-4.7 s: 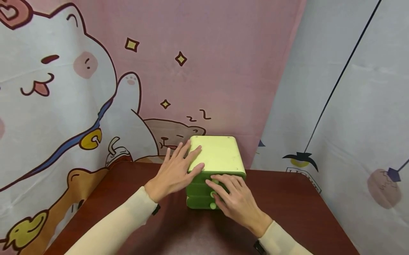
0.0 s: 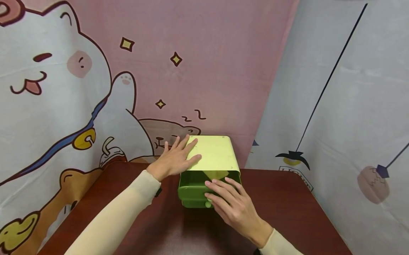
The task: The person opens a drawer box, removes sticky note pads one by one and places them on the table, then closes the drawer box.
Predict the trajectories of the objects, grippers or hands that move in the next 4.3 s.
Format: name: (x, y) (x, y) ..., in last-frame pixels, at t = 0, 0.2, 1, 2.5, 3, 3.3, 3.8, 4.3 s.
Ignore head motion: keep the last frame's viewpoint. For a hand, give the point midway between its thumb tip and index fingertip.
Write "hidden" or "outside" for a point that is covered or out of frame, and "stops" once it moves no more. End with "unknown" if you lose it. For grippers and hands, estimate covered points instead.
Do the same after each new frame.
right hand: (213, 198) (213, 200) (213, 205) (213, 211) (214, 212) (214, 215) (215, 218) (217, 220)

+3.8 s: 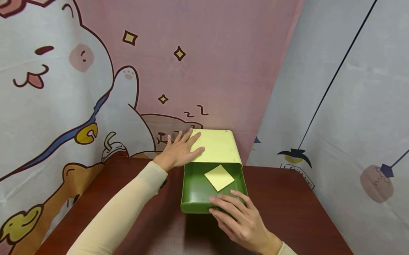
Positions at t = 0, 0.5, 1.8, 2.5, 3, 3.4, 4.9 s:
right hand: (218, 214) (220, 216) (219, 217) (224, 201) (223, 191) (221, 186) (214, 186)

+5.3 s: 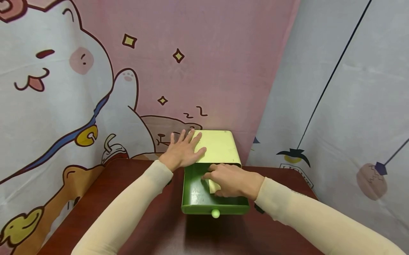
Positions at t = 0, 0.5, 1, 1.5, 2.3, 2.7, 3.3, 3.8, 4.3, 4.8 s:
yellow sticky note pad: (216, 184) (216, 186) (214, 188) (214, 188) (216, 184) (219, 181) (230, 174) (239, 170) (250, 171) (257, 180)
right hand: (214, 188) (216, 189) (216, 192) (214, 192) (215, 190) (218, 187) (230, 178) (240, 174) (250, 173) (257, 182)

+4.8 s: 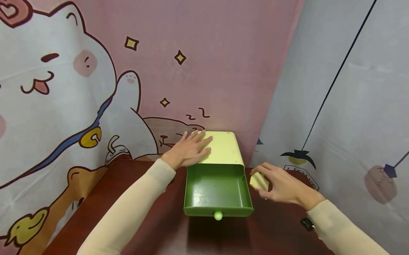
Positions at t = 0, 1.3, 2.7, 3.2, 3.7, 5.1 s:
yellow sticky note pad: (259, 182) (266, 198) (272, 189) stops
right hand: (260, 184) (269, 196) (275, 187) (276, 188) (272, 185) (252, 188)

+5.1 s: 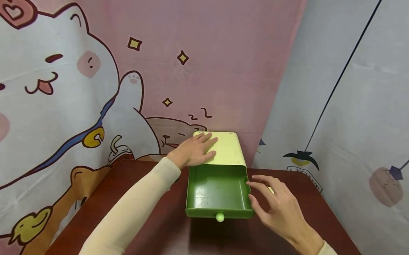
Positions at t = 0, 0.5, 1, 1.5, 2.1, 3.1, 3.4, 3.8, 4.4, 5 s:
right hand: (254, 189) (240, 206) (225, 217) (221, 220) (223, 219) (223, 219) (222, 217) (222, 213) (223, 208) (223, 200)

